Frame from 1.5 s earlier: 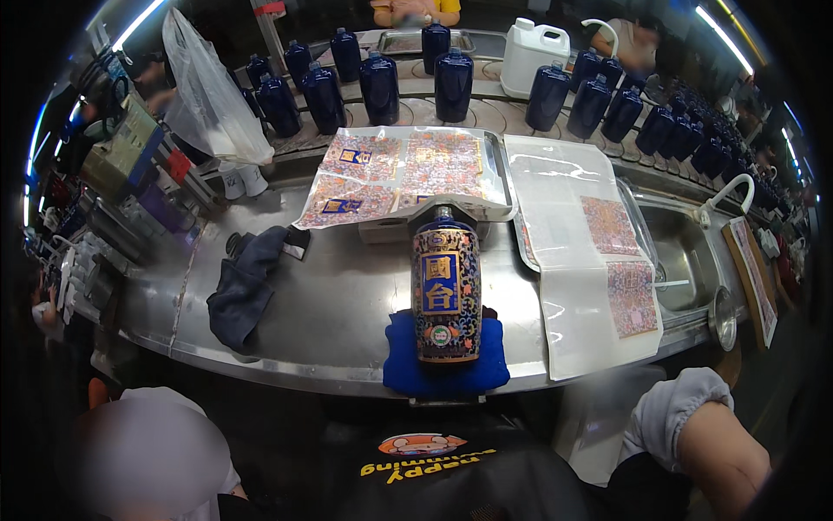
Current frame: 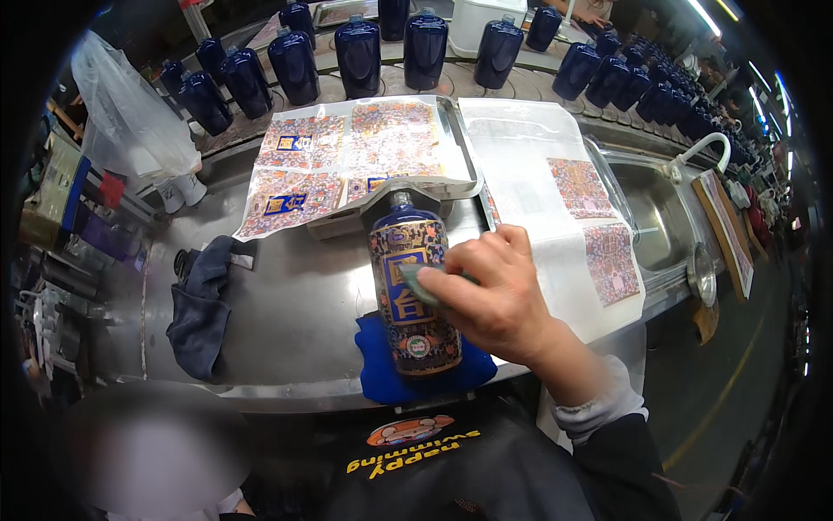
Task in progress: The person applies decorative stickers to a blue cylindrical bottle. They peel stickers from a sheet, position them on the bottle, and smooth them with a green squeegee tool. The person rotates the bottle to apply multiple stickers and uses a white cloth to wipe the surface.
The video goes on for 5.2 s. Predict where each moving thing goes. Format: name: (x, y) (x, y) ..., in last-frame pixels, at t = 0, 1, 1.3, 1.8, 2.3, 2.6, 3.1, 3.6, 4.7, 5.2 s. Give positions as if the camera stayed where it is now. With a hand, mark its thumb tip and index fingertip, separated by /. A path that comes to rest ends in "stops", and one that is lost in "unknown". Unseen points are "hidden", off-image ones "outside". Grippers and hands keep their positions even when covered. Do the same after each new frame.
blue decorated bottle: (414, 289) (415, 283) (413, 291) (413, 290) (415, 289) (413, 289) (389, 299) (381, 310) (380, 315) (379, 308)
green squeegee: (423, 287) (482, 289) (469, 274) (476, 301) (477, 295) (493, 291) (606, 251) (644, 236) hidden hidden
floral patterned sticker: (581, 188) (581, 188) (581, 188) (581, 188) (581, 188) (581, 188) (581, 188) (581, 188) (572, 157) (621, 148)
right hand: (448, 301)/(432, 281) (479, 278)/(475, 274) (463, 248)/(458, 245) (471, 280)/(466, 280) (475, 272)/(468, 272) (493, 287)/(488, 266) (606, 188)/(590, 176) (641, 214)/(634, 213) (573, 137)/(579, 133) (641, 145)/(645, 156)

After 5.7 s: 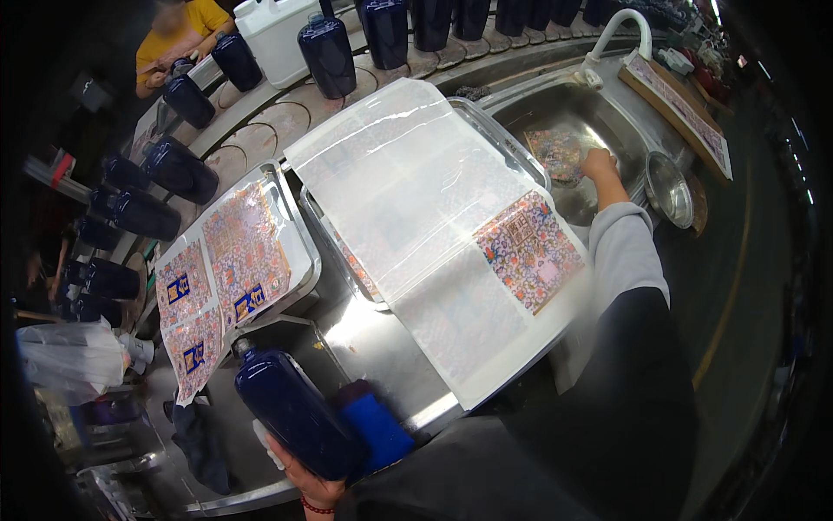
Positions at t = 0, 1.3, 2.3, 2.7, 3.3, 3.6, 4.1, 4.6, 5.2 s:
blue decorated bottle: (297, 412) (316, 374) (328, 372) (328, 372) (333, 377) (344, 361) (340, 366) stops
floral patterned sticker: (557, 152) outside (306, 502) (285, 440) (280, 439) (283, 437) (259, 455) (248, 455) (241, 453)
left hand: (340, 459)/(259, 431) (366, 438)/(270, 416) (270, 442)/(266, 435) (250, 376)/(250, 377) (353, 477)/(266, 419) (357, 451)/(289, 435) (338, 462)/(285, 410) (326, 447)/(258, 396) (317, 437)/(247, 388)
right hand: (582, 165)/(589, 162) (357, 358)/(392, 347) (294, 432)/(319, 406) (289, 349)/(309, 339) (311, 355)/(333, 356) (329, 371)/(334, 360) (344, 348)/(332, 335) (347, 343)/(337, 329) (346, 341)/(353, 341)

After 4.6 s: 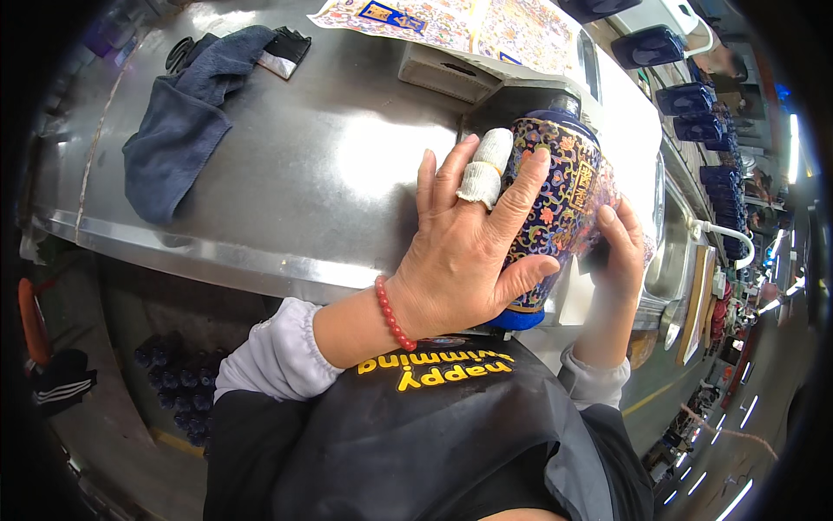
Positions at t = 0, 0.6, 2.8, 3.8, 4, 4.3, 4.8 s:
blue decorated bottle: (547, 208) (553, 204) (534, 197) (531, 195) (534, 191) (539, 194) (542, 196)
green squeegee: (595, 255) (598, 252) hidden hidden (580, 269) hidden hidden
left hand: (556, 272)/(540, 154) (567, 255)/(545, 135) (557, 247)/(554, 138) (508, 300)/(510, 154) (491, 307)/(480, 186) (499, 300)/(493, 188) (495, 300)/(493, 189)
right hand: (604, 207)/(590, 188) (604, 206)/(603, 210) (564, 241)/(549, 220) (541, 298)/(589, 196) (540, 292)/(588, 203) (535, 299)/(577, 225) (523, 298)/(564, 219)

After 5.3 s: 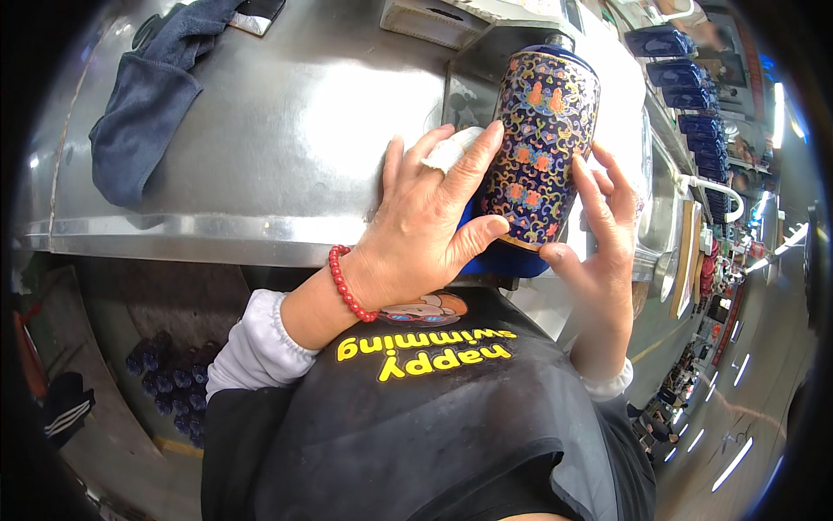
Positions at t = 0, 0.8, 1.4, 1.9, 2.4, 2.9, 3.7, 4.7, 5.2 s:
floral patterned sticker: (564, 154) (569, 162) (567, 160) (568, 156) (569, 151) (572, 149) (552, 163) (546, 157) (542, 155)
left hand: (505, 228)/(494, 125) (524, 237)/(503, 118) (530, 247)/(514, 123) (565, 189)/(562, 97) (571, 162)/(566, 77) (572, 153)/(544, 58) (509, 258)/(572, 150) (545, 196)/(534, 63) (529, 222)/(524, 59)
right hand: (529, 252)/(570, 161) (555, 215)/(588, 134) (550, 209)/(580, 124) (563, 180)/(594, 102) (566, 185)/(593, 97) (568, 184)/(592, 96) (582, 180)/(587, 120) (552, 175)/(576, 100) (536, 227)/(582, 123)

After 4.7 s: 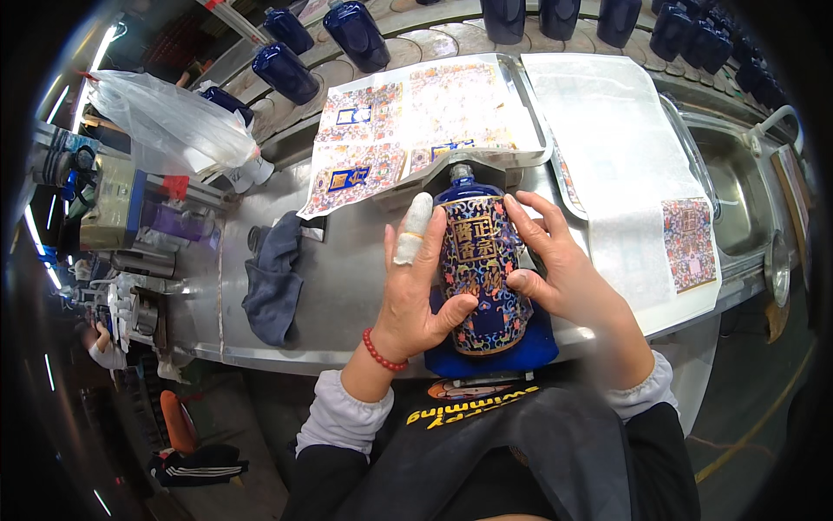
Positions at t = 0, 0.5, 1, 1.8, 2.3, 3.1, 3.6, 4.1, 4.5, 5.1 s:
green squeegee: hidden (542, 282) (540, 284) (546, 277) (541, 287) (538, 230) (531, 225) (556, 305) (555, 321) (553, 345)
floral patterned sticker: (482, 274) (480, 272) (479, 271) (482, 270) (479, 271) (469, 274) (469, 273) (462, 270) (461, 254) (463, 268)
left hand: (481, 306)/(438, 209) (479, 329)/(437, 207) (476, 338)/(444, 208) (499, 361)/(457, 260) (483, 347)/(461, 244) (483, 327)/(437, 231) (486, 328)/(436, 230) (497, 361)/(447, 264) (498, 355)/(483, 292) (485, 341)/(469, 324)
right hand: (502, 280)/(504, 200) (512, 325)/(509, 222) (513, 351)/(511, 221) (517, 332)/(522, 213) (514, 346)/(516, 222) (506, 273)/(499, 203) (498, 268)/(495, 198) (522, 344)/(530, 248) (513, 362)/(512, 299) (553, 330)/(543, 304)

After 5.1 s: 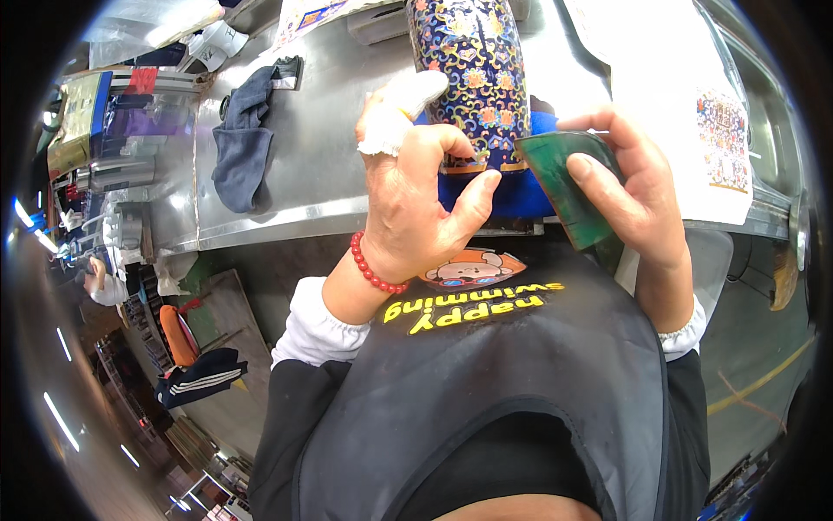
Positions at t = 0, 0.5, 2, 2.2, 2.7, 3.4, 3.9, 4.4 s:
blue decorated bottle: (471, 76) (472, 76) (472, 70) (470, 70) (471, 78) (472, 80) (474, 83) (477, 95)
green squeegee: (573, 182) (557, 171) (545, 177) (539, 178) (591, 168) (594, 169) (596, 169) (553, 204)
floral patterned sticker: (450, 72) (452, 72) (452, 71) (451, 72) (452, 72) (453, 73) (455, 78) (462, 97)
left hand: (481, 173)/(458, 142) (482, 171)/(464, 149) (466, 166)/(456, 150) (460, 166)/(454, 151) (495, 210)/(487, 146) (497, 221)/(491, 154) (485, 207)/(495, 160) (496, 181)/(477, 140)
right hand: (574, 161)/(559, 126) (552, 147)/(535, 112) (542, 153)/(519, 119) (538, 153)/(513, 118) (592, 144)/(577, 97) (579, 147)/(548, 111) (593, 168)/(582, 113) (555, 188)/(539, 143)

